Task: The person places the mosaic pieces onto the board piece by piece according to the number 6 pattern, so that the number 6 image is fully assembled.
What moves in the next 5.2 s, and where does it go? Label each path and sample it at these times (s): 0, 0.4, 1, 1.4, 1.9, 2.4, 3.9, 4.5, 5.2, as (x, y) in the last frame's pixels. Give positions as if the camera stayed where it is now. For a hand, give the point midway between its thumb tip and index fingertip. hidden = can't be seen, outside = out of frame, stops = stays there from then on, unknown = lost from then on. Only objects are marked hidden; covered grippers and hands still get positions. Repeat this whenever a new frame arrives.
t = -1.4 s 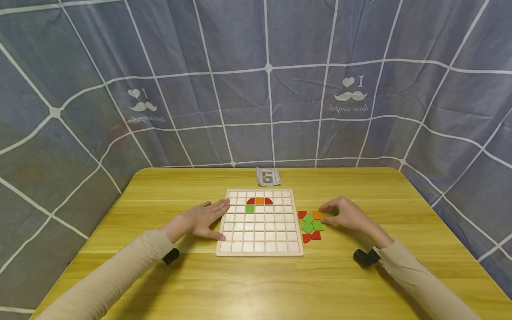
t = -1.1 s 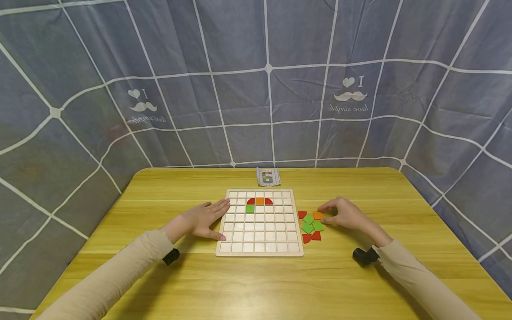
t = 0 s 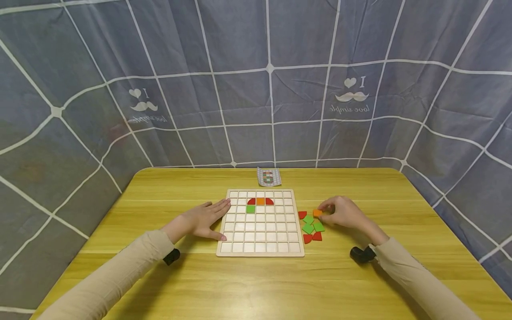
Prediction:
orange square tile: (318, 213) (310, 209) (291, 208) (277, 207) (261, 209) (251, 214) stops
right hand: (317, 215) (308, 211) (288, 210) (273, 209) (258, 211) (249, 216) (254, 215) (276, 208) (311, 206)

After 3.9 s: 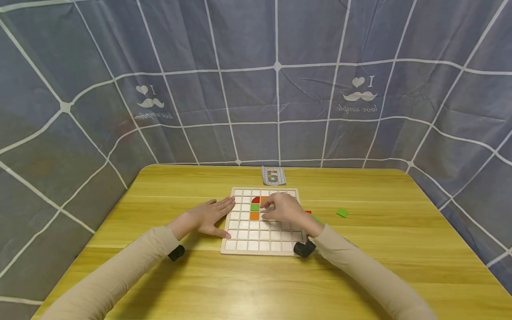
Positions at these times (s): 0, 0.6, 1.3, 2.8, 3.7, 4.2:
green square tile: (342, 212) (342, 212) hidden (343, 213) (340, 213) (328, 211)
right hand: (259, 214) (281, 207) (316, 206) (341, 214) (338, 213) (327, 212)

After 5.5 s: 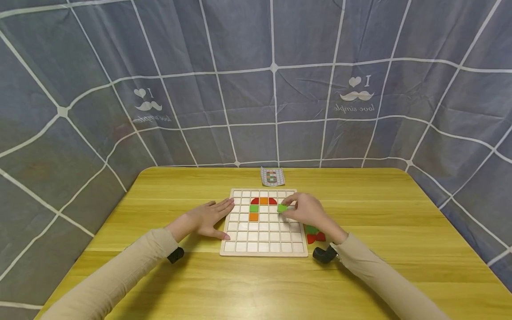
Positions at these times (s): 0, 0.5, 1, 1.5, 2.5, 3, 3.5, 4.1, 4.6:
green square tile: (282, 209) (271, 213) (264, 216) stops
right hand: (280, 211) (268, 215) (262, 218) (261, 219) (267, 216) (284, 209) (301, 208) (311, 213) (307, 215)

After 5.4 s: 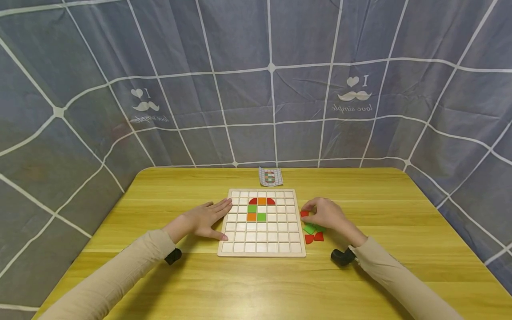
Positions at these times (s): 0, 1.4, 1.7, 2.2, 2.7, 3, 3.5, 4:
red quarter-circle tile: (304, 214) (307, 213) (307, 213) (306, 211) (296, 210) (289, 211) (280, 214) (273, 215)
right hand: (300, 216) (304, 215) (303, 215) (302, 214) (292, 213) (285, 215) (275, 217) (270, 219)

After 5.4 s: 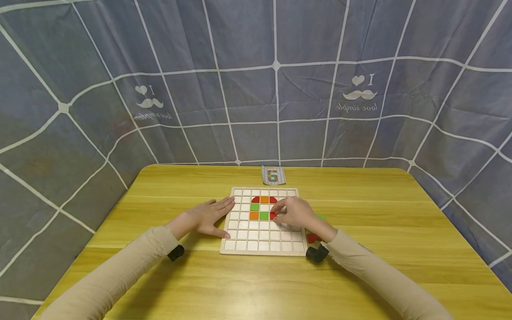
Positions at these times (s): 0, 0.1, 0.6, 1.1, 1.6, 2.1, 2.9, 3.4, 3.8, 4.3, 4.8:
green square tile: hidden hidden hidden hidden (320, 218) (320, 218) (318, 217) (319, 217) (318, 215) (309, 213) (297, 212)
right hand: (270, 218) (271, 217) (286, 211) (305, 211) (318, 217) (319, 219) (318, 220) (318, 220) (317, 217) (307, 215) (294, 215)

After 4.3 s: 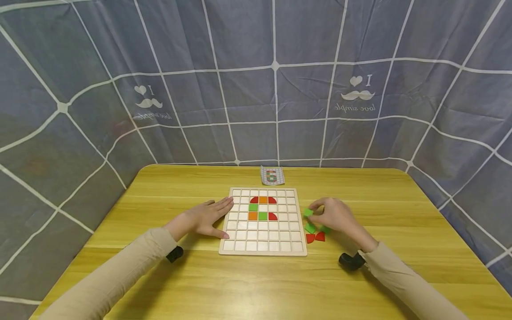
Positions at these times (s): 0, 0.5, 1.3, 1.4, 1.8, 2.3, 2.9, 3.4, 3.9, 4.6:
green square tile: (307, 212) (296, 212) (280, 218) (279, 219) (274, 224) stops
right hand: (306, 215) (293, 215) (278, 221) (276, 222) (272, 225) (272, 227) (272, 227) (282, 221) (300, 218) (317, 227)

